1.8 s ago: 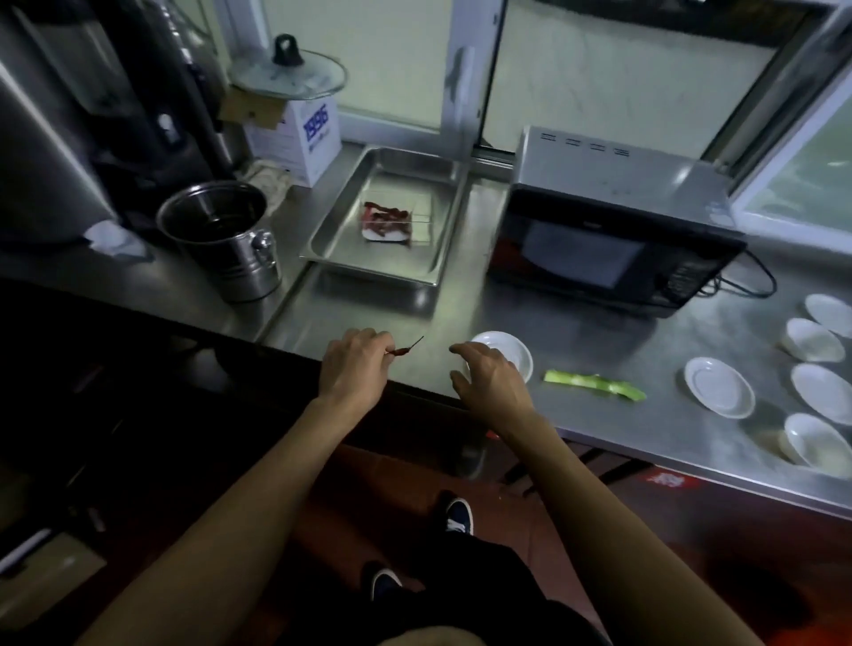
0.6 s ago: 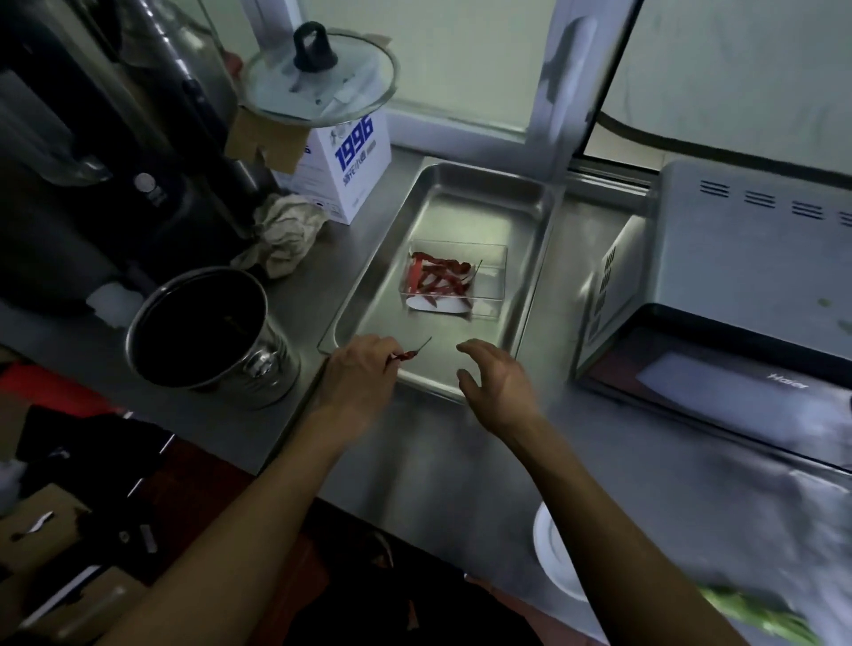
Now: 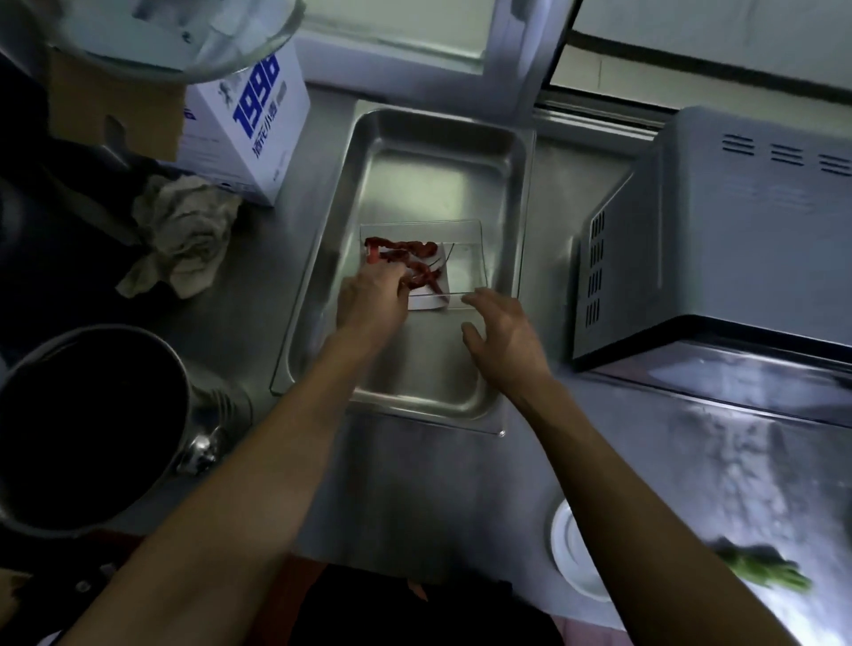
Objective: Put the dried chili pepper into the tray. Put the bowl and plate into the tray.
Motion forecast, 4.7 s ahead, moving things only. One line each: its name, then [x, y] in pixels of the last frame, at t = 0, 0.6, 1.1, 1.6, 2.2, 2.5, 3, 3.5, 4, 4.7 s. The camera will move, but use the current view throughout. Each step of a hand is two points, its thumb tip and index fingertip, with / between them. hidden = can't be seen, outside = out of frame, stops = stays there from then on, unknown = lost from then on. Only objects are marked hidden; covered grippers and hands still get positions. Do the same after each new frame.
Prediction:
clear plastic box of chilies: [422, 264] [422, 264] [424, 247] [424, 185] [416, 179] stops
left hand: [403, 283]/[405, 278] [413, 303]/[409, 290] [402, 274]/[403, 276] [402, 204]/[405, 205] [401, 212]/[403, 187] [408, 238]/[399, 208] [464, 386]/[456, 343] [543, 491]/[547, 445] outside/[762, 589] outside
right hand: [471, 332]/[469, 302] [446, 301]/[439, 285] [445, 272]/[445, 279] [452, 215]/[442, 212] [446, 220]/[442, 191] [445, 263]/[445, 228] [507, 387]/[506, 343] [612, 548]/[622, 502] outside outside

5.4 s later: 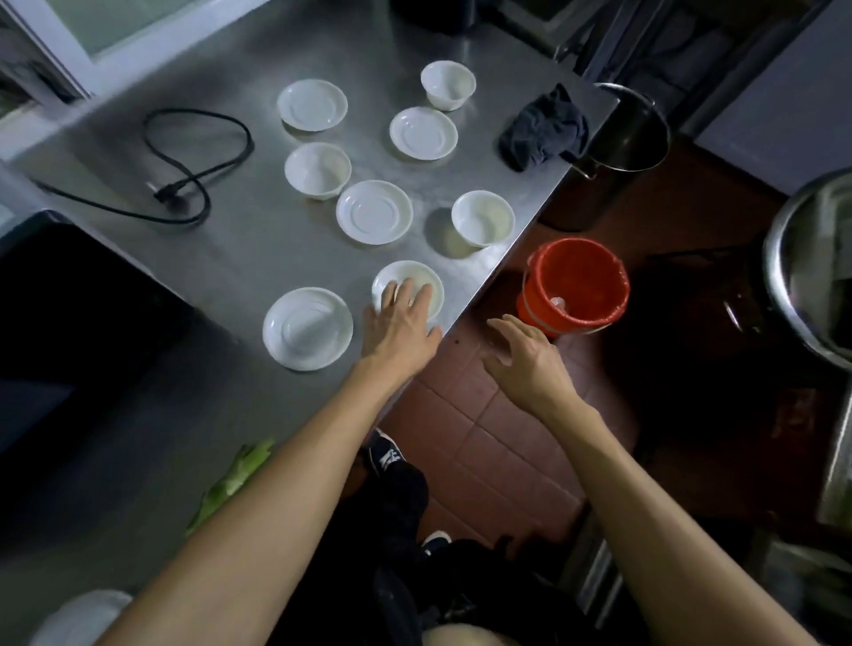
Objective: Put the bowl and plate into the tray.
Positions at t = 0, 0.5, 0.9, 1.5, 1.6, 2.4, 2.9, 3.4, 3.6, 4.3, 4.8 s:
small white bowl: [407, 290] [407, 290] [407, 290] [412, 292] [405, 300] [279, 611] outside outside outside outside outside
small white bowl: [482, 218] [482, 218] [482, 218] [462, 227] [455, 231] [325, 453] outside outside outside outside outside
left hand: [432, 330]/[423, 293] [438, 311]/[428, 257] [450, 297]/[430, 250] [453, 294]/[421, 260] [447, 300]/[412, 266] [330, 584]/[248, 579] outside outside outside outside outside
right hand: [486, 354]/[493, 321] [476, 293]/[479, 263] [478, 249]/[475, 204] [459, 253]/[446, 209] [453, 258]/[437, 213] [344, 507]/[279, 461] outside outside outside outside outside

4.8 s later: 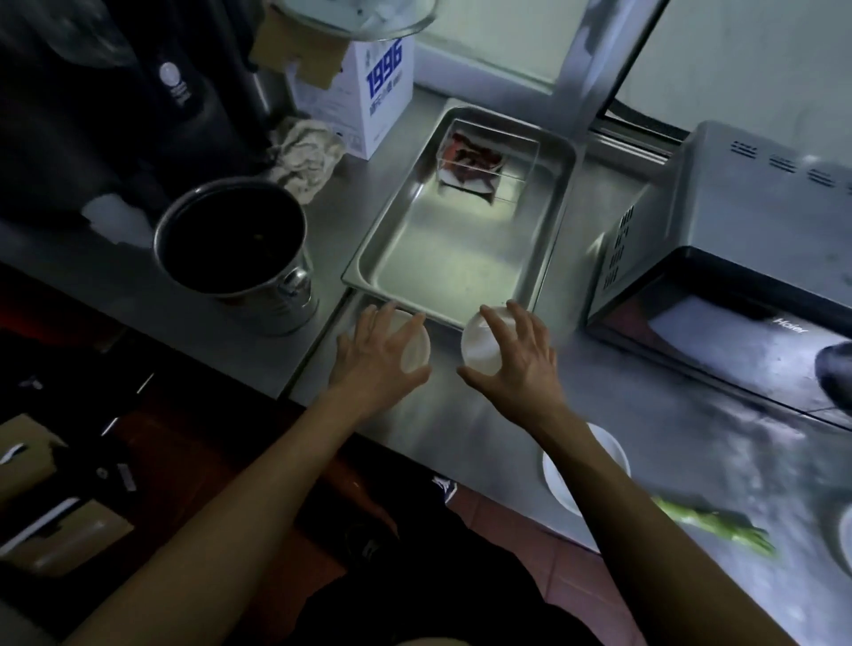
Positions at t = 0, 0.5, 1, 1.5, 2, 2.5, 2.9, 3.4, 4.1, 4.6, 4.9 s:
small white bowl: [395, 342] [428, 271] [445, 212] [449, 200] [442, 202] stops
small white bowl: [495, 341] [520, 286] [513, 242] [513, 230] [496, 203] [443, 187] [440, 196] stops
left hand: [429, 369]/[418, 310] [462, 289]/[454, 244] [474, 225]/[462, 189] [475, 214]/[466, 180] [442, 206]/[438, 180] [407, 191]/[407, 177] [412, 203]/[410, 183] [423, 217]/[425, 188] [480, 264]/[483, 229] [558, 350]/[575, 314] [668, 447]/[699, 410]
right hand: [461, 371]/[486, 308] [484, 307]/[514, 256] [482, 263]/[510, 215] [485, 246]/[514, 202] [470, 219]/[494, 178] [425, 205]/[436, 164] [418, 213]/[429, 173] [458, 222]/[473, 190] [527, 281]/[546, 252] [609, 395]/[643, 372] [713, 512]/[763, 498]

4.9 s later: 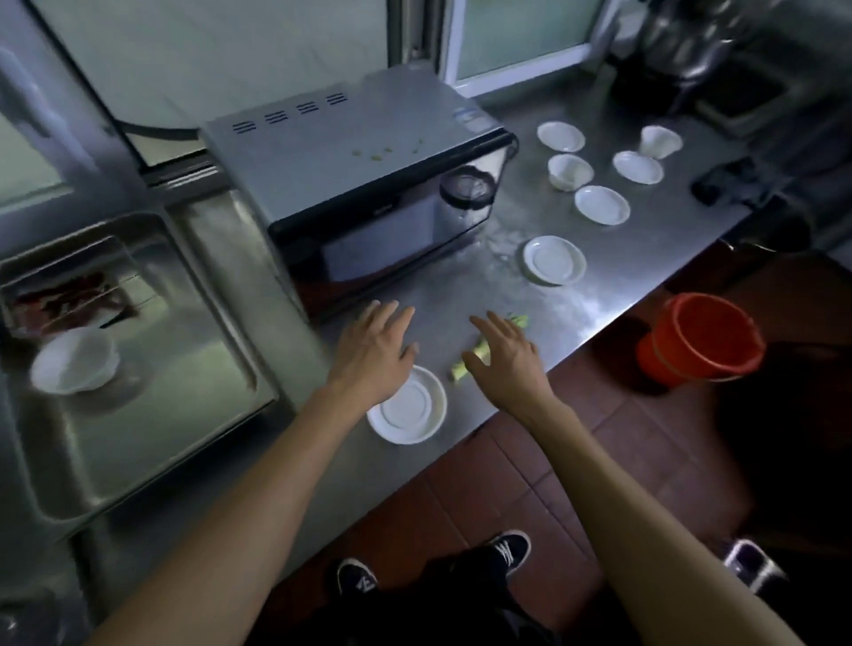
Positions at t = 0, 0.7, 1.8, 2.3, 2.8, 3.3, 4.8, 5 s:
small white bowl: [570, 172] [570, 172] [570, 172] [570, 172] [581, 170] [618, 147] [572, 191] [566, 227]
small white bowl: [659, 141] [659, 141] [659, 141] [659, 141] [659, 141] [659, 141] [601, 168] [597, 191]
left hand: [412, 345]/[403, 305] [686, 336]/[684, 302] [653, 207]/[643, 189] [606, 179]/[587, 153] [606, 180]/[583, 151] [643, 157]/[620, 131] [602, 190]/[571, 166] [600, 220]/[562, 201]
right hand: [465, 351]/[475, 313] [743, 373]/[754, 341] [707, 216]/[707, 197] [648, 191]/[641, 177] [646, 169]/[636, 157] [660, 148]/[655, 133] [607, 186]/[588, 161] [606, 212]/[583, 184]

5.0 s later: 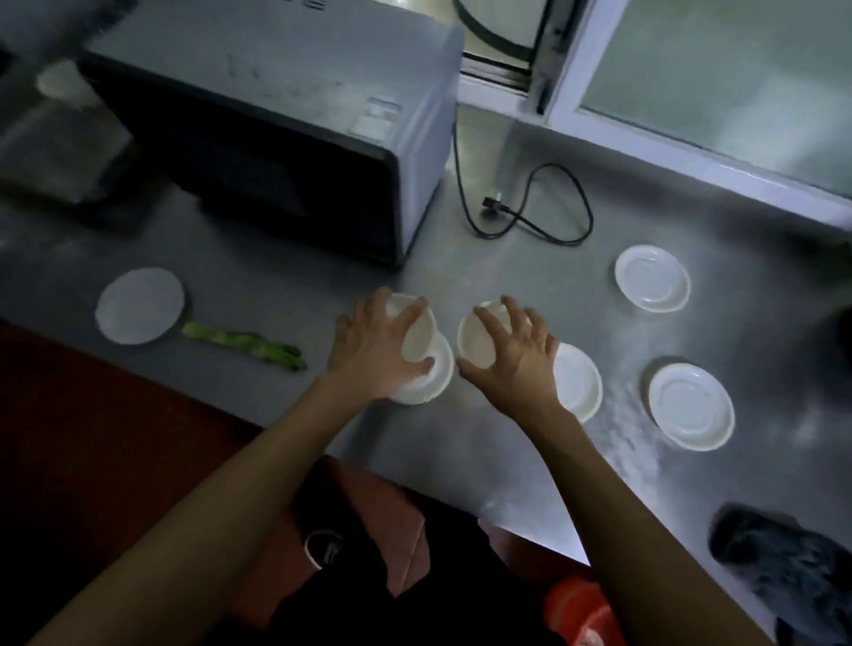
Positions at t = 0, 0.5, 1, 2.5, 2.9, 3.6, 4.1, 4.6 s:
small white bowl: [402, 328] [124, 396] outside outside outside [44, 67] [71, 78] [92, 92]
small white bowl: [491, 336] [227, 367] [52, 339] outside outside [43, 105] [57, 95] [77, 90]
left hand: [433, 360]/[421, 297] [153, 423]/[119, 356] outside outside outside [52, 81]/[42, 32] [82, 91]/[77, 46] [100, 108]/[99, 63]
right hand: [458, 364]/[481, 310] [204, 411]/[211, 343] [36, 381]/[32, 319] outside outside [2, 109]/[47, 82] [18, 99]/[62, 74] [40, 93]/[84, 69]

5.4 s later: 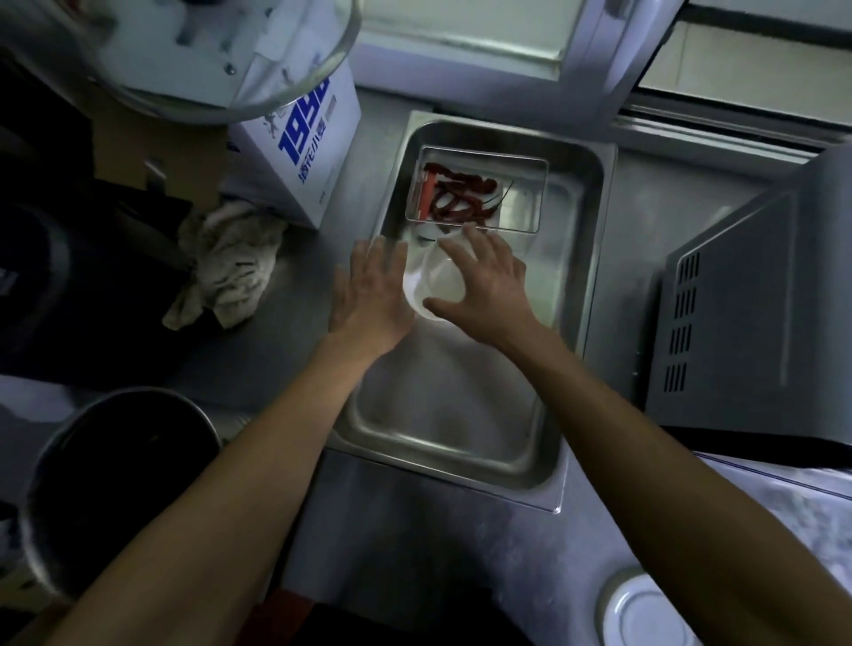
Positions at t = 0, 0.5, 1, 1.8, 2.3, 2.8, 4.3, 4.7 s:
small white plate: [651, 617] [651, 617] [651, 617] [651, 617] [651, 617] [651, 617] outside outside
left hand: [422, 305]/[402, 238] [410, 289]/[402, 239] [402, 285]/[396, 247] [493, 438]/[491, 383] [602, 577]/[626, 520] outside outside outside
right hand: [427, 301]/[443, 239] [413, 317]/[419, 261] [414, 307]/[425, 255] [548, 434]/[558, 388] outside/[707, 602] outside outside outside

